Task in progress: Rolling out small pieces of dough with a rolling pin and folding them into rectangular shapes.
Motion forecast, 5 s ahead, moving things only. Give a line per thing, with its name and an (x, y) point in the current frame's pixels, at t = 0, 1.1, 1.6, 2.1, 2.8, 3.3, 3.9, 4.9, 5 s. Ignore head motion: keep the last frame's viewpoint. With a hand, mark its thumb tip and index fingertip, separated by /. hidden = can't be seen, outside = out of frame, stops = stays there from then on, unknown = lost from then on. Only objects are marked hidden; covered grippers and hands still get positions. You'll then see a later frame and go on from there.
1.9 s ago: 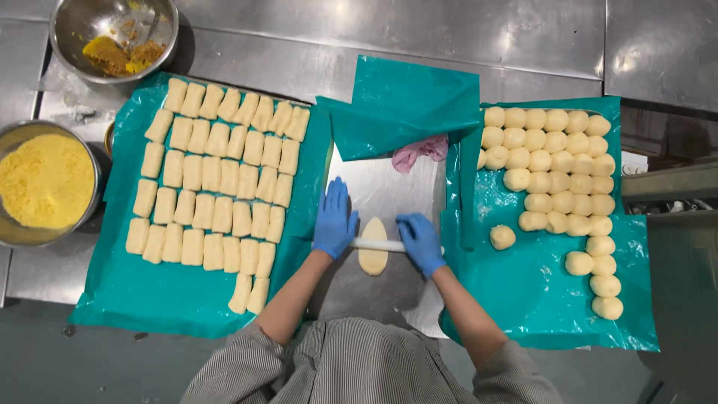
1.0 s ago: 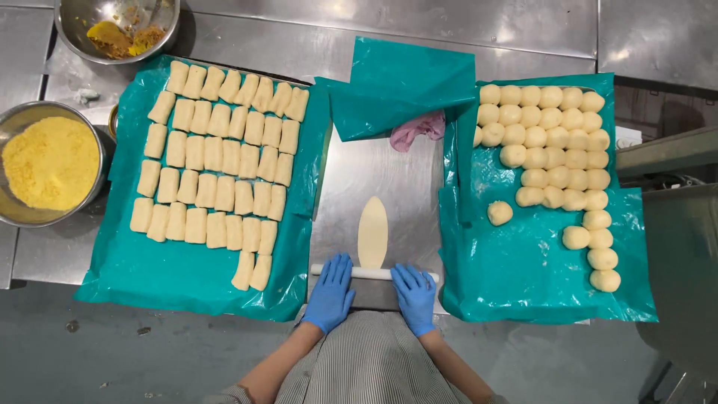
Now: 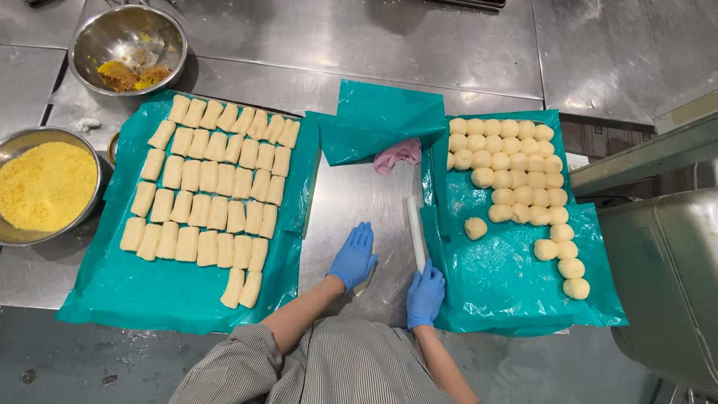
piece of pale dough: (365, 277) (356, 264) (356, 256) (355, 254) (353, 264) (338, 271) (223, 269) (212, 287) (212, 287)
left hand: (376, 257)/(369, 230) (357, 298)/(347, 253) (356, 272)/(345, 242) (354, 254)/(341, 227) (351, 268)/(344, 255) (333, 257)/(339, 258) (219, 270)/(216, 255) (259, 249)/(244, 230) (285, 248)/(274, 227)
right hand: (417, 271)/(430, 258) (357, 295)/(370, 262) (358, 265)/(374, 238) (360, 248)/(380, 225) (353, 267)/(354, 252) (348, 270)/(342, 262) (339, 281)/(340, 251) (484, 245)/(499, 241) (498, 237)/(508, 233)

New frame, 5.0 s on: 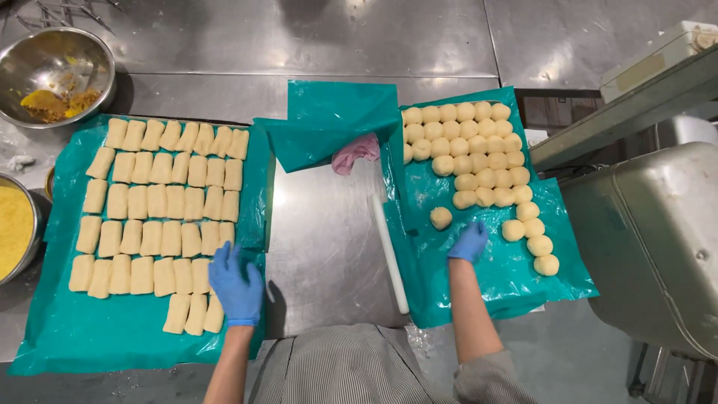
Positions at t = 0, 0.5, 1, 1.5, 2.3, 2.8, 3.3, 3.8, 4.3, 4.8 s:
white rolling pin: (389, 255) (389, 255) (389, 255) (389, 255) (339, 277) (329, 253) (322, 228) (333, 261) (336, 287) (348, 292)
piece of pale dough: (463, 199) (464, 193) (326, 269) (339, 268) (329, 274) (327, 262) (323, 260) (329, 262) (328, 261) (331, 269)
left hand: (249, 263)/(234, 244) (278, 260)/(268, 245) (322, 263)/(318, 257) (344, 265)/(341, 260) (318, 282)/(323, 251) (311, 236)/(301, 212) (306, 192)/(304, 187) (312, 228)/(300, 204) (312, 284)/(301, 257) (307, 289)/(300, 264)
right hand: (470, 219)/(480, 214) (466, 184)/(465, 185) (341, 274)/(344, 252) (344, 274)/(350, 268) (361, 289)/(360, 271) (346, 245)/(351, 218) (334, 209)/(334, 195) (349, 243)/(349, 229) (362, 290)/(367, 266) (371, 311)/(373, 297)

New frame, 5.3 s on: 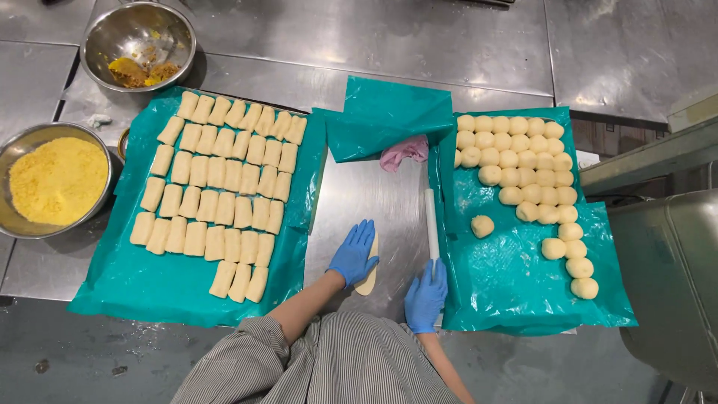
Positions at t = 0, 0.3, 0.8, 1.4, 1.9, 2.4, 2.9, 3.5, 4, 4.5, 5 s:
piece of pale dough: (368, 267) (366, 261) (362, 267) (357, 257) (356, 253) (358, 257) (359, 264) (325, 251) (287, 252) (210, 265) (200, 271)
left hand: (378, 260)/(370, 226) (376, 248)/(369, 219) (357, 306)/(359, 265) (354, 272)/(345, 242) (358, 256)/(344, 227) (358, 251)/(345, 225) (359, 272)/(355, 256) (322, 249)/(325, 240) (282, 251)/(281, 241) (207, 261)/(203, 258) (197, 270)/(184, 270)
right hand: (416, 279)/(433, 261) (391, 257)/(401, 236) (363, 289)/(373, 258) (358, 272)/(376, 246) (361, 252)/(379, 228) (364, 247)/(374, 227) (358, 268)/(361, 260) (342, 260)/(341, 242) (322, 259)/(321, 237) (357, 258)/(352, 247) (397, 250)/(394, 237)

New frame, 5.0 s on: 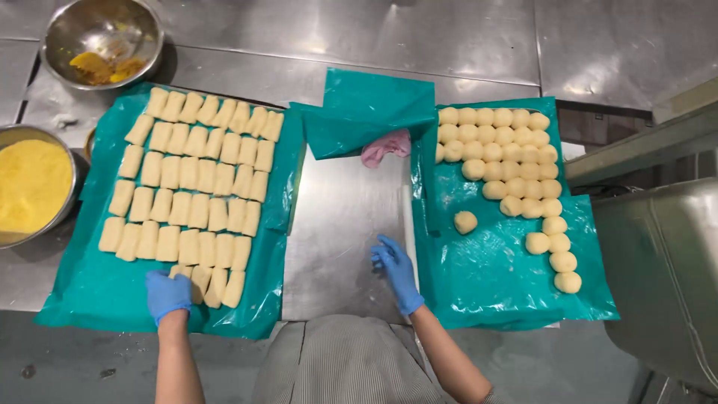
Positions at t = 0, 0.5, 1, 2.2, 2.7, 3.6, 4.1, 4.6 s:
white rolling pin: (409, 239) (409, 239) (409, 239) (418, 241) (363, 263) (363, 239) (366, 265) (364, 293)
piece of pale dough: (473, 169) (472, 172) (401, 204) hidden (354, 254) (354, 233) (364, 244) (362, 252)
left hand: (178, 274)/(165, 274) (260, 233)/(247, 219) (343, 235)/(340, 218) (377, 258)/(374, 235) (339, 271)/(338, 244) (341, 222)/(330, 194) (347, 243)/(335, 215) (337, 297)/(336, 271)
right hand: (382, 251)/(380, 238) (486, 170)/(474, 170) (400, 212)/(408, 202) (410, 262)/(424, 250) (377, 278)/(383, 255) (375, 239)/(374, 230) (382, 254)/(399, 227) (373, 306)/(381, 283)

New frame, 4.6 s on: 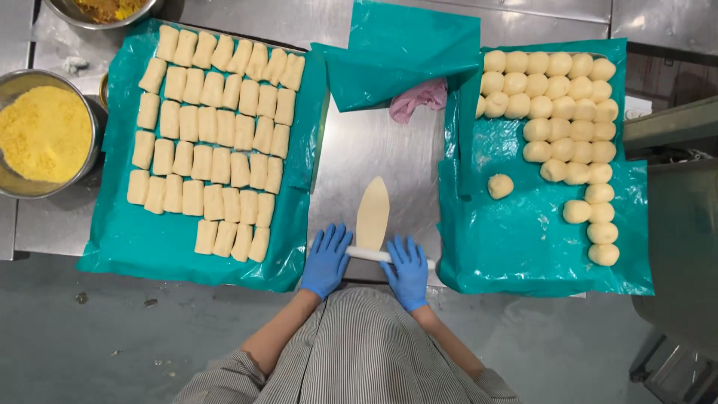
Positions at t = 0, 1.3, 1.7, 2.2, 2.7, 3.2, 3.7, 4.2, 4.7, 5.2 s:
white rolling pin: (374, 255) (431, 214) stops
piece of pale dough: (372, 215) (378, 234) (378, 239) (367, 233) (369, 227) (371, 223) (369, 226) (365, 228) (345, 241) (311, 237)
left hand: (347, 257)/(346, 232) (382, 232)/(382, 206) (377, 247)/(379, 216) (368, 259)/(357, 214) (366, 242)/(359, 211) (368, 223)/(361, 194) (365, 227)/(366, 202) (363, 230)/(364, 218) (358, 222)/(365, 217) (317, 230)/(319, 216)
right hand: (382, 267)/(391, 245) (412, 240)/(416, 221) (410, 239)/(413, 221) (368, 249)/(387, 217) (367, 242)/(389, 212) (373, 223)/(395, 199) (375, 229)/(381, 206) (366, 226)/(372, 217) (367, 239)/(354, 228) (324, 237)/(330, 208)

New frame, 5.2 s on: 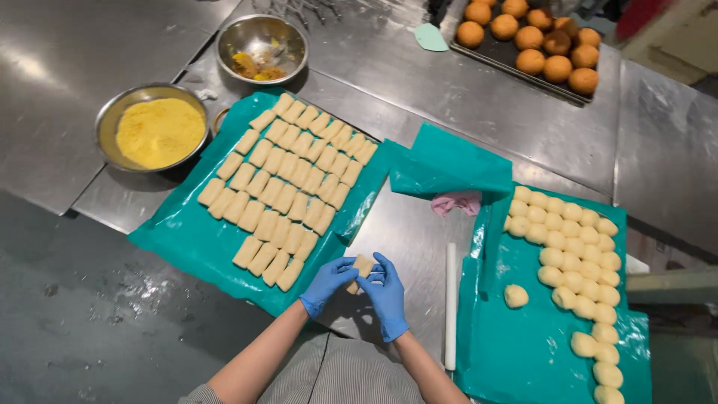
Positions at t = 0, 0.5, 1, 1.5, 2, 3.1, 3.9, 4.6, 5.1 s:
white rolling pin: (451, 305) (451, 305) (451, 305) (451, 305) (451, 305) (450, 297) (391, 304) (396, 273) (399, 289)
piece of pale dough: (360, 270) (227, 234) (230, 233) (248, 221) (272, 205) hidden hidden hidden hidden
piece of pale dough: (507, 223) (507, 223) (507, 223) (507, 223) (506, 208) hidden (400, 290) (403, 275) (405, 276)
left hand: (355, 271)/(358, 261) (230, 229)/(227, 221) (230, 231)/(225, 224) (261, 222)/(245, 211) (393, 230)/(394, 219) (418, 296)/(421, 276) (385, 286)/(385, 258) (403, 230)/(404, 211) (401, 241)/(400, 215)
right hand: (360, 279)/(373, 256) (365, 283)/(374, 264) (381, 298)/(388, 284) (523, 253)/(524, 250) (517, 202)/(511, 207) (447, 311)/(466, 300) (412, 305)/(426, 286) (416, 274)/(416, 262) (436, 260)/(459, 241)

